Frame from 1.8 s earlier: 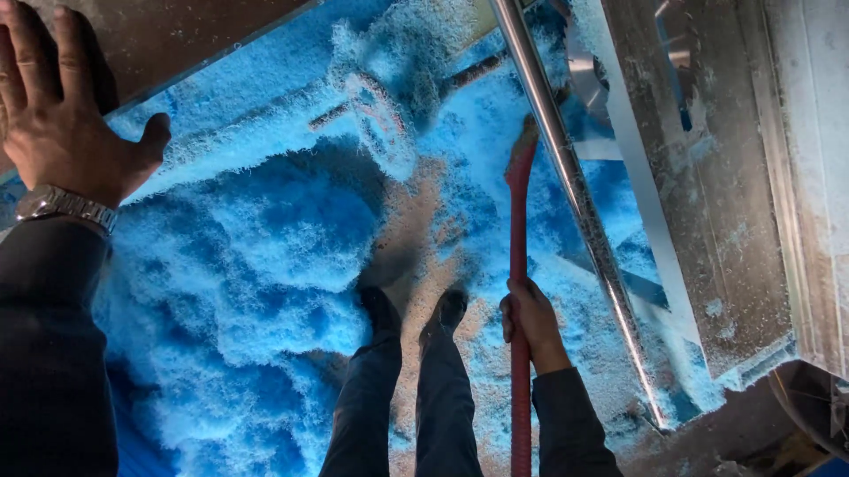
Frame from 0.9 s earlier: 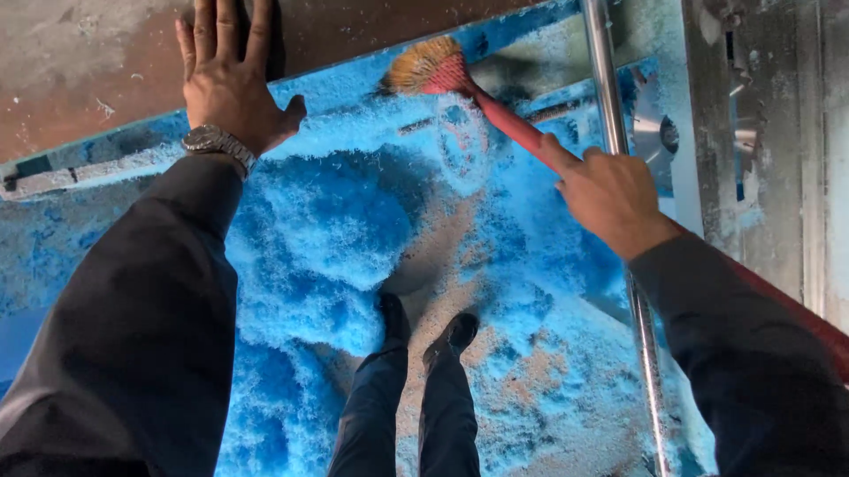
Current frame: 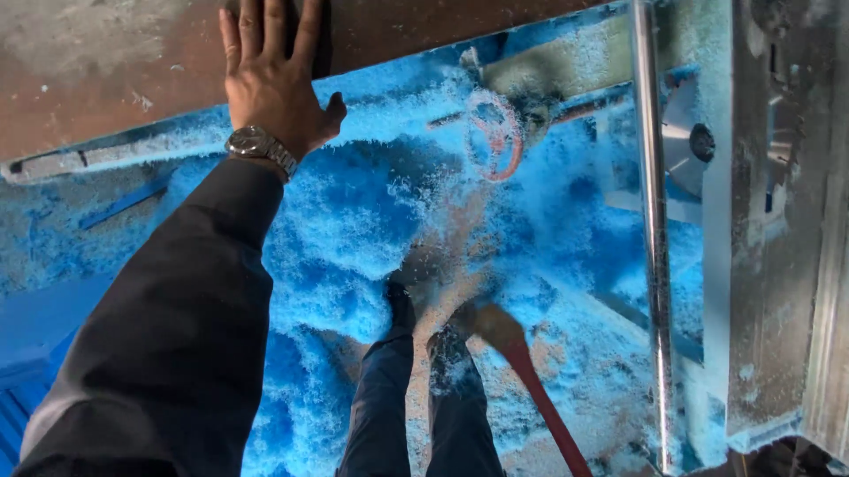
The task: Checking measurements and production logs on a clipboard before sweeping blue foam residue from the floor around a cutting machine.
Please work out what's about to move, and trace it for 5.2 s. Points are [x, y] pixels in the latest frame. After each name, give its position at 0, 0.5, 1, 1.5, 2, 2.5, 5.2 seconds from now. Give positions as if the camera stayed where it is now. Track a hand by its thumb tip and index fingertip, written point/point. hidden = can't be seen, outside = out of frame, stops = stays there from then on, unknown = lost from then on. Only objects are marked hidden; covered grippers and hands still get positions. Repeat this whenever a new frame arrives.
red-handled broom: [526, 244] [427, 268] [427, 299] [411, 301] [456, 279] [367, 367] [538, 279]
left hand: [334, 92]/outside [336, 84]/[311, 50] [334, 83]/[307, 52] [336, 90]/[321, 65] [332, 88]/[306, 74] [337, 95]/[290, 69] unknown

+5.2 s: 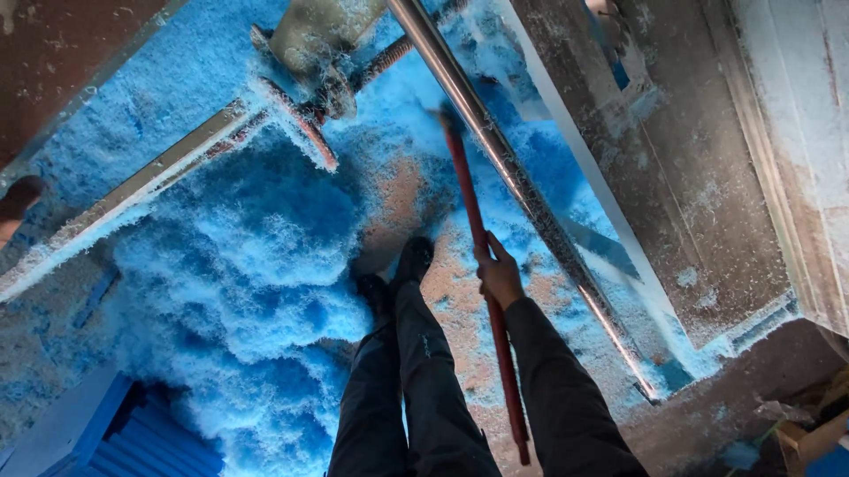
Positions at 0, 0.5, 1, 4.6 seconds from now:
red-handled broom: [482, 252] [510, 303] [450, 267] [520, 246]
right hand: [474, 256]/[482, 239] [515, 371]/[539, 333] [467, 338]/[481, 285] [519, 286]/[516, 315]

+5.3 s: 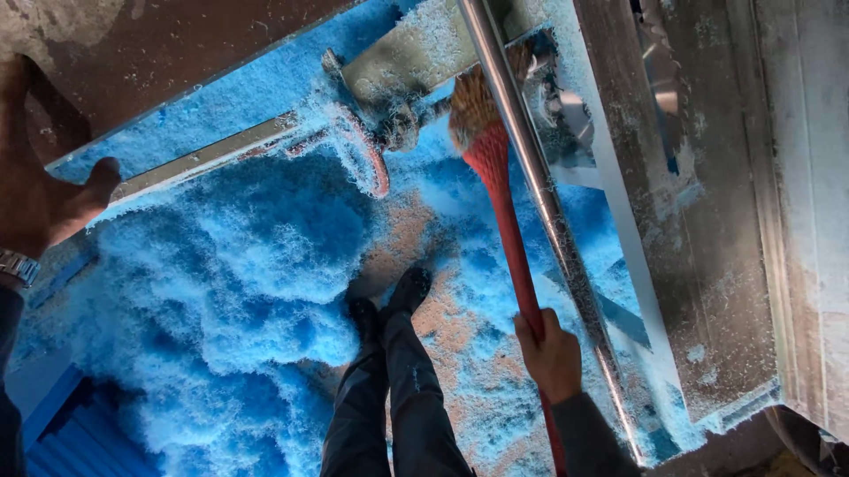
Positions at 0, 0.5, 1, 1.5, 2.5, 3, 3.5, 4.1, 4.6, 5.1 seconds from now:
red-handled broom: [519, 272] [479, 132] [511, 193] [516, 263] [392, 398] [464, 333] [584, 225] [679, 102] outside [766, 199]
left hand: [121, 159]/[44, 52] [136, 173]/[68, 80] [134, 172]/[71, 111] [137, 174]/[80, 107] [179, 183]/[120, 138] [258, 465]/[248, 448] unknown
right hand: [518, 324]/[532, 322] [480, 151]/[503, 135] [490, 237]/[500, 237] [496, 321]/[506, 324] [432, 422]/[416, 394] unknown

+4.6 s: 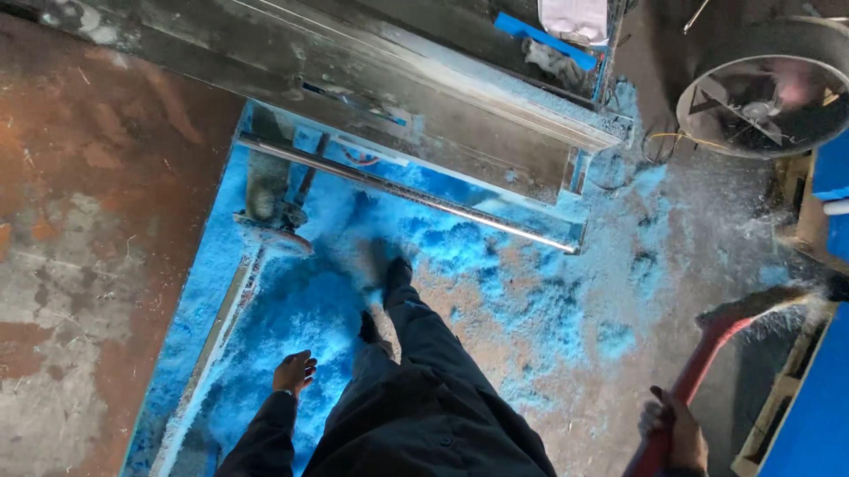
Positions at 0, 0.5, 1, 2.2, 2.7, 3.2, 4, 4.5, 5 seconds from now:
red-handled broom: [692, 374] [470, 242] [655, 338] [496, 267] [593, 319] [534, 383] [555, 385] [559, 371] [642, 361]
left hand: [310, 351]/[311, 354] [327, 335]/[327, 338] [323, 320]/[323, 324] [332, 320]/[329, 324] [306, 327]/[309, 332] [438, 240]/[432, 243] outside outside [789, 293]/[802, 294]
right hand: [663, 391]/[645, 388] [485, 271]/[469, 260] [645, 351]/[624, 337] [515, 315]/[497, 296] [593, 316]/[578, 311] [530, 377]/[524, 381] [546, 392]/[536, 392] [549, 380]/[547, 379] [628, 370]/[623, 370]

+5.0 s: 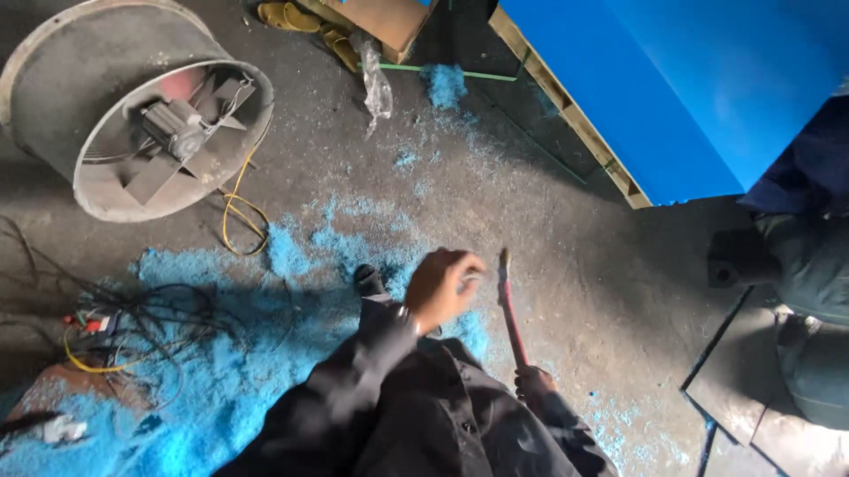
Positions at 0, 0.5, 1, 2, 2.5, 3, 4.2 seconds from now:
red-handled broom: [515, 339] [533, 318] [620, 219] hidden hidden outside outside
left hand: [474, 291]/[482, 274] [335, 284]/[332, 285] [398, 271]/[399, 271] [449, 362]/[450, 364] [495, 412]/[490, 415] outside outside
right hand: [518, 372]/[515, 375] [536, 333]/[533, 329] [618, 213]/[617, 220] unknown

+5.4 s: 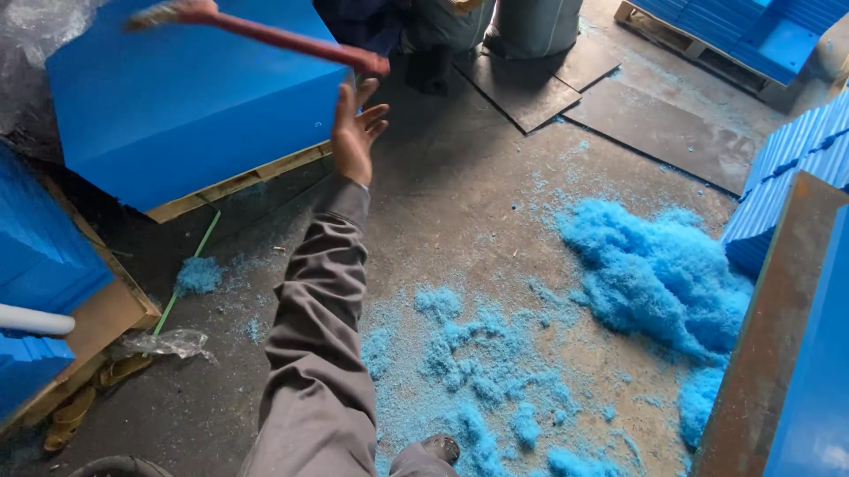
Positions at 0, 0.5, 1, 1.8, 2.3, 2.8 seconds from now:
red-handled broom: [259, 33] [229, 60] hidden hidden hidden hidden
left hand: [343, 105]/[365, 90] [542, 467]/[531, 457] outside outside outside outside

